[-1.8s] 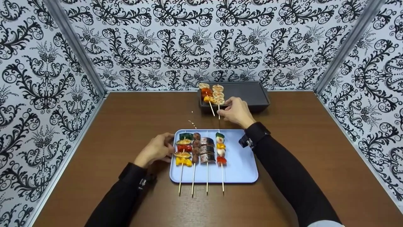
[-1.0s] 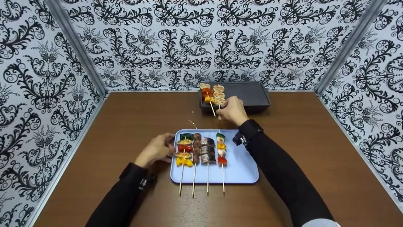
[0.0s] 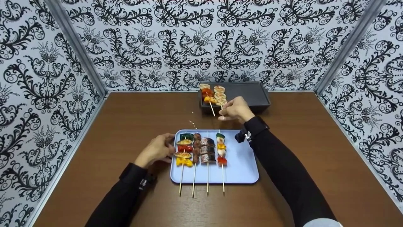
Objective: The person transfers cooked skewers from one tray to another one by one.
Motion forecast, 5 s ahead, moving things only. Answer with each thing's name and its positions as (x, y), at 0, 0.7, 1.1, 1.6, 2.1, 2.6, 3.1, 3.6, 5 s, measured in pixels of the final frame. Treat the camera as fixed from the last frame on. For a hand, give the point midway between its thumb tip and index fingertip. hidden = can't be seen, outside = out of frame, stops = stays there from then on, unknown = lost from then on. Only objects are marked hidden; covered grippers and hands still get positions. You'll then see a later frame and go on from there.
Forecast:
lotus root skewer: (221, 100) (222, 100) (222, 101) (223, 100) (224, 101) (229, 103) (230, 108) (232, 111) (237, 132)
right hand: (222, 114) (225, 114) (225, 114) (226, 113) (227, 115) (232, 118) (234, 123) (237, 128) (243, 152)

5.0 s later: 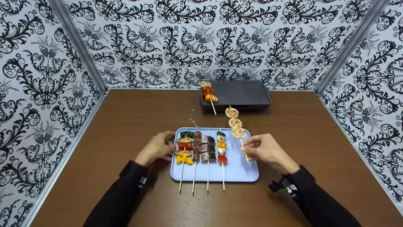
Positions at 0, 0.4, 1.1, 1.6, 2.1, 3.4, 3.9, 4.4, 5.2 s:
lotus root skewer: (238, 131) (239, 136) (237, 146) (236, 150) (237, 154) (232, 159) stops
right hand: (244, 151) (245, 155) (244, 165) (243, 170) (243, 174) (237, 179) (236, 179) (238, 173) (240, 148)

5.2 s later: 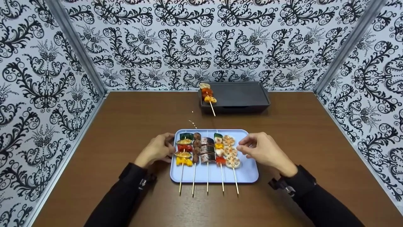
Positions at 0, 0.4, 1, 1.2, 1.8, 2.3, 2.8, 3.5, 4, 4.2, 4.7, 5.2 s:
right hand: (239, 150) (237, 131) (232, 115) (229, 112) (221, 107) (216, 107) (212, 110) (212, 111) (213, 111) (213, 111) (215, 111) (219, 112)

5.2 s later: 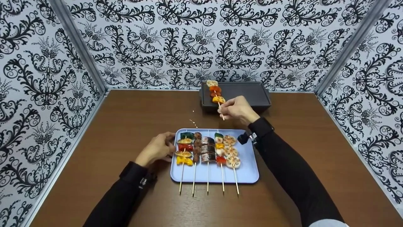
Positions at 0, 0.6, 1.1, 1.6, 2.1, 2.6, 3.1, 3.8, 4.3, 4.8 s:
skewer with lotus root, red and yellow pieces: (217, 97) (221, 98) (223, 103) (226, 110) (229, 113) (232, 119) (235, 124) (239, 135) (243, 142) (244, 149)
right hand: (220, 112) (226, 114) (227, 121) (230, 128) (234, 133) (239, 139) (242, 145) (247, 156) (250, 164) (251, 172)

